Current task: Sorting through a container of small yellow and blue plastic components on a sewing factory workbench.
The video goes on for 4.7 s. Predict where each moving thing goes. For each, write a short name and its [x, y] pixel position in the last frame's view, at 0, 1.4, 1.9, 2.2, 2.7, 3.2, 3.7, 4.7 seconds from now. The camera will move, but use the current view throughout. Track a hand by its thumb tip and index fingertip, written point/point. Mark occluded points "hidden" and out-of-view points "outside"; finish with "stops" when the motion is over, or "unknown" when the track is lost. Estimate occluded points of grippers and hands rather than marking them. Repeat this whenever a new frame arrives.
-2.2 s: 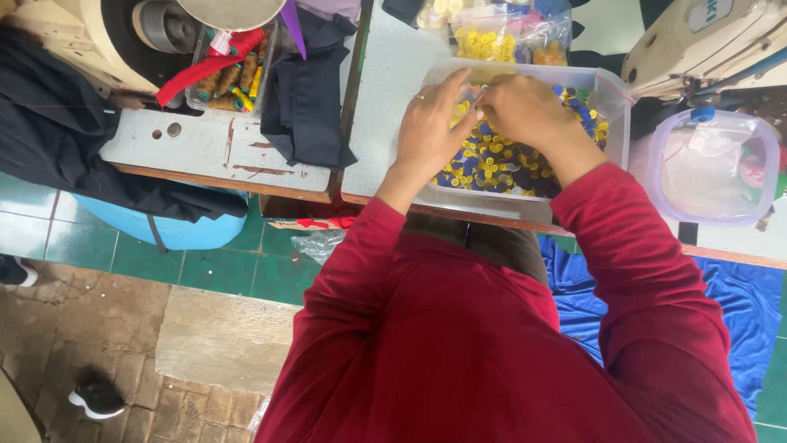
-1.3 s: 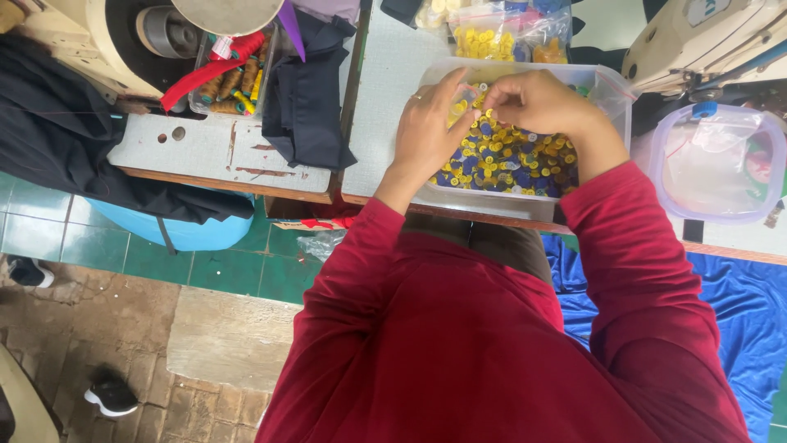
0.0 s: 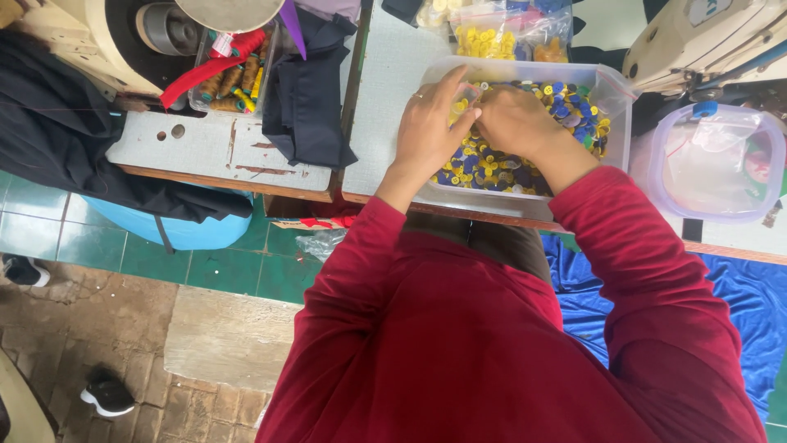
right hand: [483, 122]/[491, 125] [481, 114]/[481, 103] [487, 110]/[488, 117] [480, 85]/[487, 95] [493, 126]/[483, 130] [490, 124]/[489, 131] [482, 150]/[493, 152] [485, 91]/[476, 91]

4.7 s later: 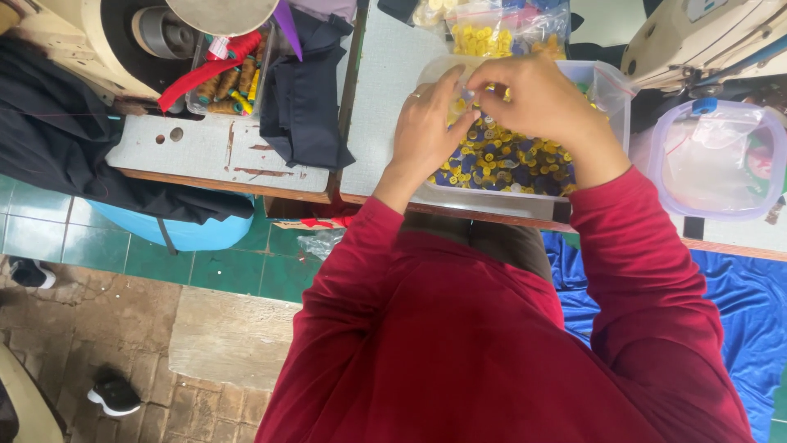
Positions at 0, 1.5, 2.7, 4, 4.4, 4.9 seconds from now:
right hand: [480, 92]/[472, 91] [491, 112]/[486, 115] [473, 95]/[475, 102] [497, 148]/[494, 160] [488, 173]/[507, 166] [489, 168]/[497, 172]

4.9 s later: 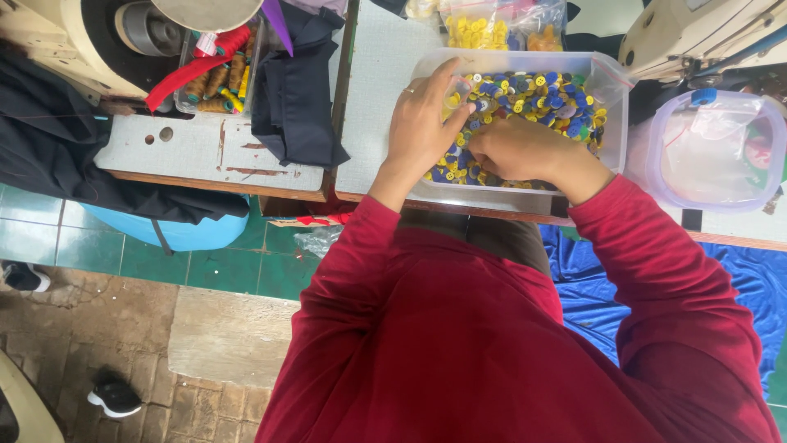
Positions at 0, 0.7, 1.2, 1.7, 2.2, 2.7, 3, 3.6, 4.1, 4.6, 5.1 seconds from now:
small yellow button: hidden [490, 117] [466, 94] hidden hidden hidden hidden hidden hidden hidden hidden
small yellow button: hidden hidden hidden hidden hidden hidden hidden hidden [519, 92] [483, 97] hidden
left hand: [470, 105]/[456, 62] [473, 107]/[463, 63] [467, 106]/[460, 65] [470, 95]/[456, 56] [469, 97]/[456, 58] [471, 99]/[458, 61] [468, 99]/[457, 62] [469, 99]/[458, 62] [470, 101]/[459, 62] [479, 117]/[473, 69] [476, 109]/[470, 65]
right hand: [487, 162]/[496, 166] [494, 120]/[491, 117] [470, 92]/[459, 91] [463, 165]/[447, 165] [572, 74]/[557, 79] [536, 81]/[528, 77] [540, 73]/[534, 71] [519, 105]/[525, 98] [517, 91]/[520, 92] [487, 97]/[488, 98] [532, 88]/[527, 94]

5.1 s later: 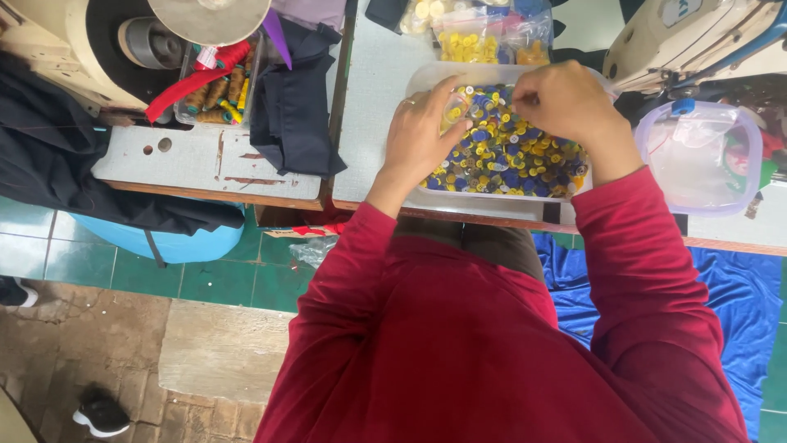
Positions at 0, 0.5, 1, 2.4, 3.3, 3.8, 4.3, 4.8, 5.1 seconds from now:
right hand: [520, 101]/[516, 107] [504, 105]/[507, 110] [489, 122]/[485, 128] [526, 165]/[525, 141] [498, 117]/[493, 120] [500, 115]/[496, 119] [508, 129]/[504, 141] [512, 135]/[511, 141] [503, 108]/[499, 110]

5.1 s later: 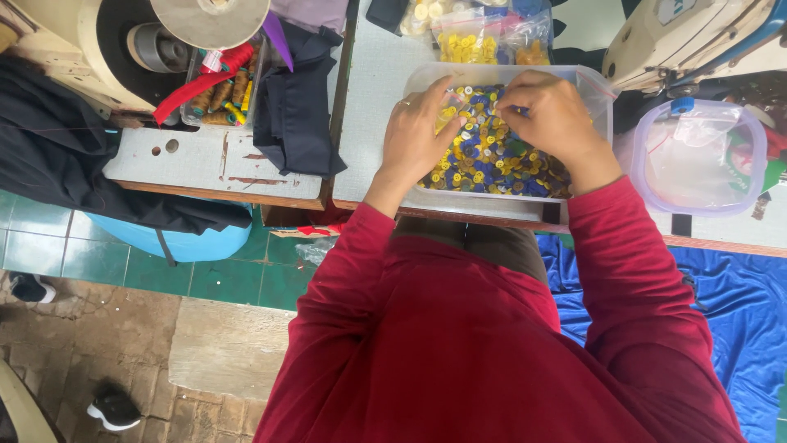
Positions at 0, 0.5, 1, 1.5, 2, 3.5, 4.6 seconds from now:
right hand: [500, 107]/[496, 109] [490, 95]/[487, 93] [498, 138]/[492, 143] [497, 144]/[493, 142] [516, 132]/[505, 141] [492, 169]/[510, 173] [471, 124]/[465, 128]

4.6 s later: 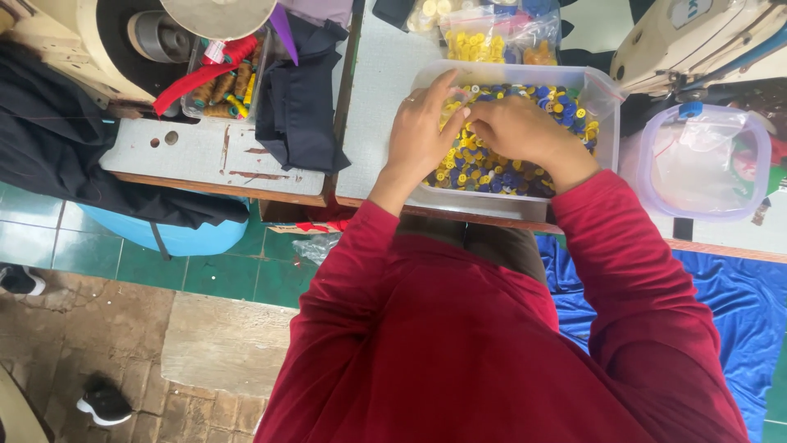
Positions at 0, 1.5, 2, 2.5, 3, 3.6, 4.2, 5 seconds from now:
right hand: [477, 122]/[471, 126] [473, 142]/[461, 142] [483, 121]/[476, 124] [478, 143]/[468, 137] [478, 148]/[480, 152] [462, 107]/[459, 92] [476, 142]/[460, 143] [478, 138]/[478, 145]

